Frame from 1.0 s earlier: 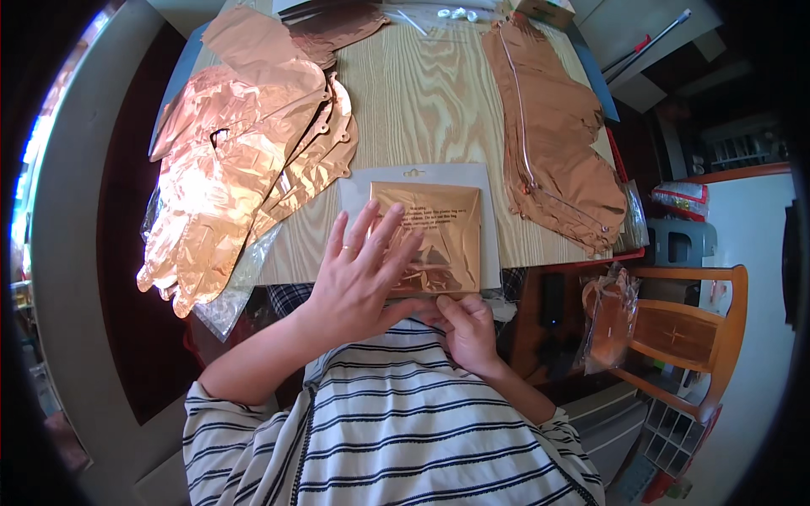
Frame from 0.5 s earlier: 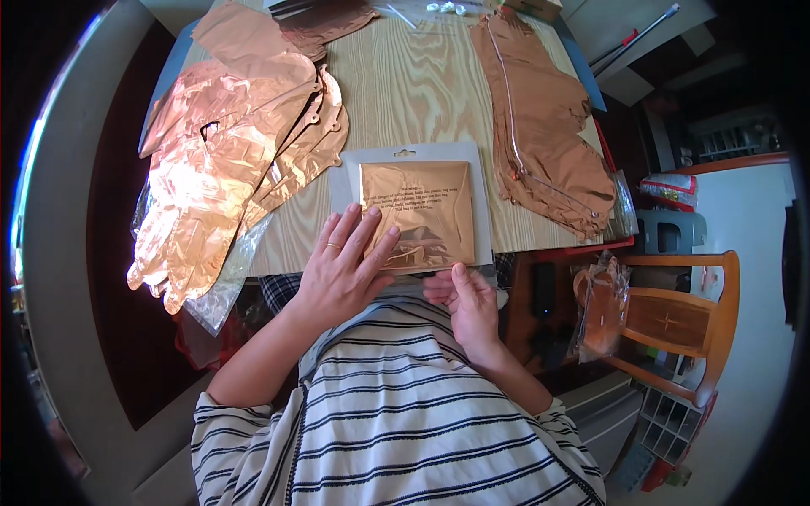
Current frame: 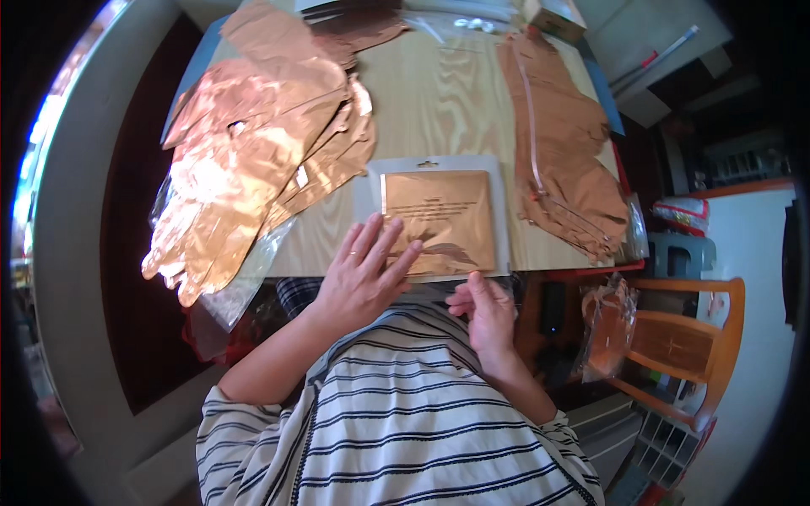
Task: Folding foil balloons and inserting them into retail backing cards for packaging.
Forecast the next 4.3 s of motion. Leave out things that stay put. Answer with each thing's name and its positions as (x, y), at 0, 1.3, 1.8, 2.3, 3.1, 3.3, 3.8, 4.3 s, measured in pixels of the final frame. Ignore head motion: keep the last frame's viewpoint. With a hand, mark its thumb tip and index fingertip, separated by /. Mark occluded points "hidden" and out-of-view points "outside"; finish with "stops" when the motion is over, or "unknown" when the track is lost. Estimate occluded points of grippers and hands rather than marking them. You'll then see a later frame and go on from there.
clear packet with backing card and folded copper foil balloon: (434, 219) (429, 221) (426, 212) (435, 198) stops
thin white plastic straw: hidden hidden hidden hidden (484, 277) (466, 284) (478, 256) hidden
left hand: (400, 286)/(420, 243) (382, 310)/(380, 281) (421, 281)/(454, 244) (432, 265)/(451, 222) (426, 258)/(427, 245) (428, 254)/(429, 241) (430, 256)/(429, 246) (431, 262)/(428, 250)
right hand: (479, 271)/(461, 286) (467, 281)/(448, 291) (472, 279)/(446, 290) (493, 84)/(492, 82) (499, 286)/(503, 277) (479, 304)/(481, 295) (485, 287)/(489, 279) (485, 264)/(494, 236)

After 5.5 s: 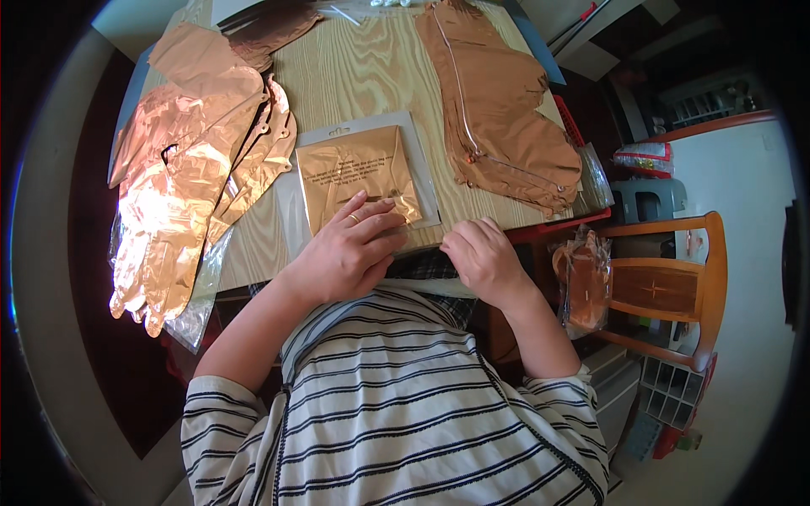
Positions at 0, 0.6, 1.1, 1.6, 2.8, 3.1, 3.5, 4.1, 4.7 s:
clear packet with backing card and folded copper foil balloon: (358, 180) (359, 180) (355, 180) (350, 181) (376, 185) (376, 186) (376, 192) (383, 202) (380, 195)
left hand: (383, 259)/(404, 237) (385, 266)/(404, 239) (384, 269)/(388, 242) (371, 286)/(383, 265) (244, 340)/(234, 334) (260, 350)/(238, 344) (272, 347)/(261, 320) (333, 274)/(324, 271) (316, 250)/(304, 221)
right hand: (447, 251)/(453, 249) (440, 263)/(445, 254) (419, 267)/(424, 259) (415, 275)/(417, 266) (452, 267)/(458, 252) (450, 270)/(452, 237) (441, 248)/(438, 232) (440, 255)/(443, 248) (445, 247)/(468, 218)

